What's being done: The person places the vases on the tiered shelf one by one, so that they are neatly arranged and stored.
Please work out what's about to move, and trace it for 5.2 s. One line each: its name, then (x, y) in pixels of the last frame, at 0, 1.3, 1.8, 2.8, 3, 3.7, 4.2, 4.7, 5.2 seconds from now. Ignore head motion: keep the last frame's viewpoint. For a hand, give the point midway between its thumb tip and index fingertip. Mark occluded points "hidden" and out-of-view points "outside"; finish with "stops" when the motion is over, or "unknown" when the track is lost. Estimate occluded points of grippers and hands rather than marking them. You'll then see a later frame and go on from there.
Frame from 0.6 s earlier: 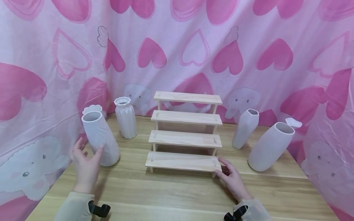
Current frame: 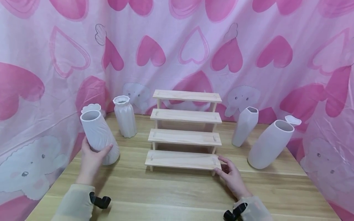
white textured tapered vase: (100, 138) (115, 135) (132, 132) (163, 132) (165, 133) (172, 136) (174, 136) stops
left hand: (97, 139) (115, 135) (131, 134) (163, 134) (166, 135) (173, 137) (175, 138) (175, 139) (175, 141)

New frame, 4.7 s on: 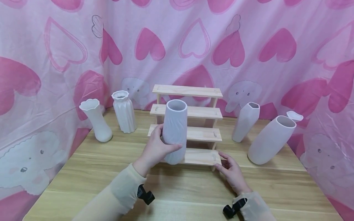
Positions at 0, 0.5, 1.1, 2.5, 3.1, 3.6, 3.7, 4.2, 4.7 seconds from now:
left hand: (175, 134) (175, 137) (175, 137) (147, 145) (147, 153) stops
right hand: (218, 159) (218, 159) (218, 159) (217, 159) (218, 159) (223, 157) (228, 155) (266, 150) (272, 144)

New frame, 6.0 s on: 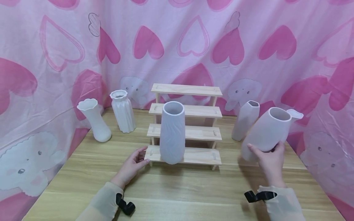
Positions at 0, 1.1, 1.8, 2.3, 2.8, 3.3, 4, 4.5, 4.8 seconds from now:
white smooth barrel-shaped vase: (266, 135) (218, 135) (206, 137) (205, 136) (203, 136) stops
right hand: (263, 139) (216, 140) (206, 142) (205, 141) (203, 141) (202, 141) (200, 141) (201, 141) (203, 142)

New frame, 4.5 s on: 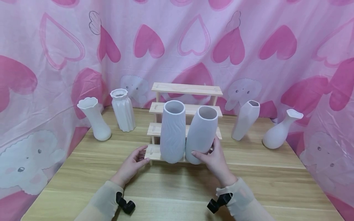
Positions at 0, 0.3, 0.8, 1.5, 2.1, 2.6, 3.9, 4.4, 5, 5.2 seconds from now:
white faceted vase with pentagonal mouth: (246, 120) (246, 120) (246, 120) (246, 120) (246, 120) (247, 118) (247, 117) (245, 111) (236, 105) (229, 105)
right hand: (201, 140) (203, 141) (219, 137) (243, 125) (253, 118) (248, 117) (251, 115) (248, 109) (237, 104) (230, 105)

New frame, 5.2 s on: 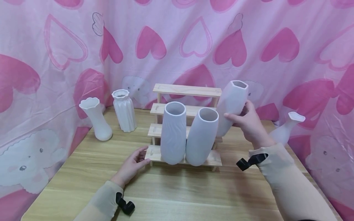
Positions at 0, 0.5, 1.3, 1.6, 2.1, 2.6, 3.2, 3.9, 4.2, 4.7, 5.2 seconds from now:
white faceted vase with pentagonal mouth: (230, 107) (219, 108) (213, 106) stops
right hand: (231, 107) (221, 109) (216, 109) (216, 109) (215, 109) (214, 110) (215, 111) (227, 121) (229, 134) (223, 153) (218, 158)

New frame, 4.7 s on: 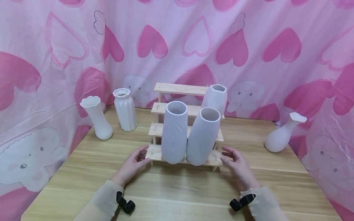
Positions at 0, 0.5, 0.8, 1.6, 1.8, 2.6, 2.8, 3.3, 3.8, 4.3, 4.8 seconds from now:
left hand: (149, 154) (149, 153) (149, 154) (139, 145) (121, 136) (88, 117) (88, 116) (95, 116) stops
right hand: (223, 153) (219, 158) stops

